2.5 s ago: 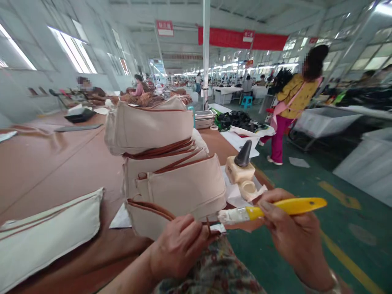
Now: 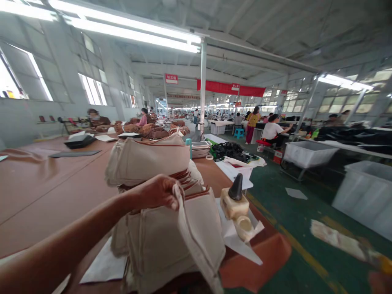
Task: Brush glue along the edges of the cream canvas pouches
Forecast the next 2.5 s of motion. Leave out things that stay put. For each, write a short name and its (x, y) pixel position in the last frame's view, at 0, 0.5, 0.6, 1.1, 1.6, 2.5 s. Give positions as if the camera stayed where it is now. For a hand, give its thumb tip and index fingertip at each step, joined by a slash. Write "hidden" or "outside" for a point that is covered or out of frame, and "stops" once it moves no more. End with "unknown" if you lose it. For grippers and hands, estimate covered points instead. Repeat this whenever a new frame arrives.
yellow-handled glue brush: hidden (285, 234) (281, 235) (297, 236) (254, 221) (284, 238)
cream canvas pouch with brown trim: (197, 241) (164, 261) (169, 266) (171, 280) (172, 275) (173, 280)
left hand: (181, 210)/(178, 207) (173, 212)/(175, 213) (190, 219)/(186, 215) (209, 237)/(204, 237) (206, 242)/(204, 247) (203, 244)/(206, 246)

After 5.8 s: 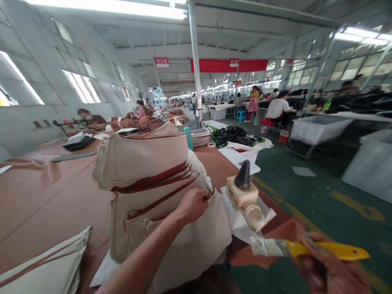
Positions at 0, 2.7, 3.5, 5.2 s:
yellow-handled glue brush: (306, 249) (289, 245) (228, 215) hidden
cream canvas pouch with brown trim: (191, 237) (154, 269) (166, 271) hidden
left hand: (206, 203)/(206, 206) (173, 219)/(171, 214) (185, 229)/(182, 231) outside
right hand: (302, 240)/(306, 246) (281, 235)/(285, 240) (226, 205)/(230, 208) unknown

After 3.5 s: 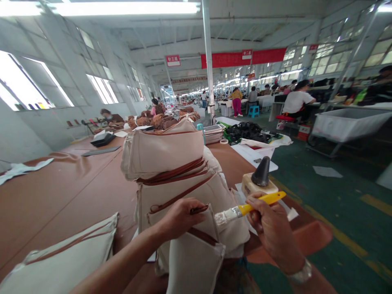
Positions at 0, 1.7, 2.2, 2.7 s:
yellow-handled glue brush: (250, 207) hidden hidden (297, 240)
cream canvas pouch with brown trim: (193, 253) hidden outside (41, 282)
left hand: (206, 219)/(202, 220) outside (75, 258)/(65, 258) (201, 191)/(198, 189)

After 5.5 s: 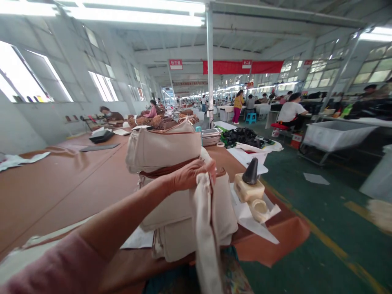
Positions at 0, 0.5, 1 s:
yellow-handled glue brush: hidden (258, 203) (233, 188)
cream canvas pouch with brown trim: (206, 229) (181, 228) (189, 236)
left hand: (216, 162)/(209, 188) (196, 198)/(194, 189) (202, 211)/(199, 208)

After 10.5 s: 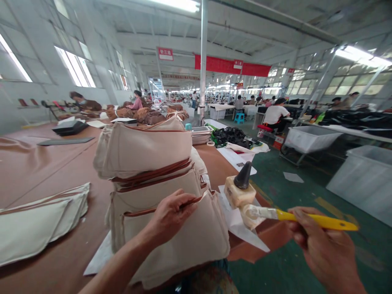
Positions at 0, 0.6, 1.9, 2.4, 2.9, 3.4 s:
yellow-handled glue brush: (297, 217) (283, 208) (282, 244) (283, 232) (284, 225) (235, 200)
cream canvas pouch with brown trim: (178, 241) (191, 261) (144, 249) (309, 275) (131, 259) (154, 242)
left hand: (197, 205)/(199, 208) (208, 229)/(211, 233) outside/(216, 283) (278, 201)/(267, 186) (136, 221)/(146, 229) (180, 195)/(175, 201)
right hand: (295, 211)/(290, 213) (277, 200)/(273, 206) (283, 227)/(278, 236) unknown

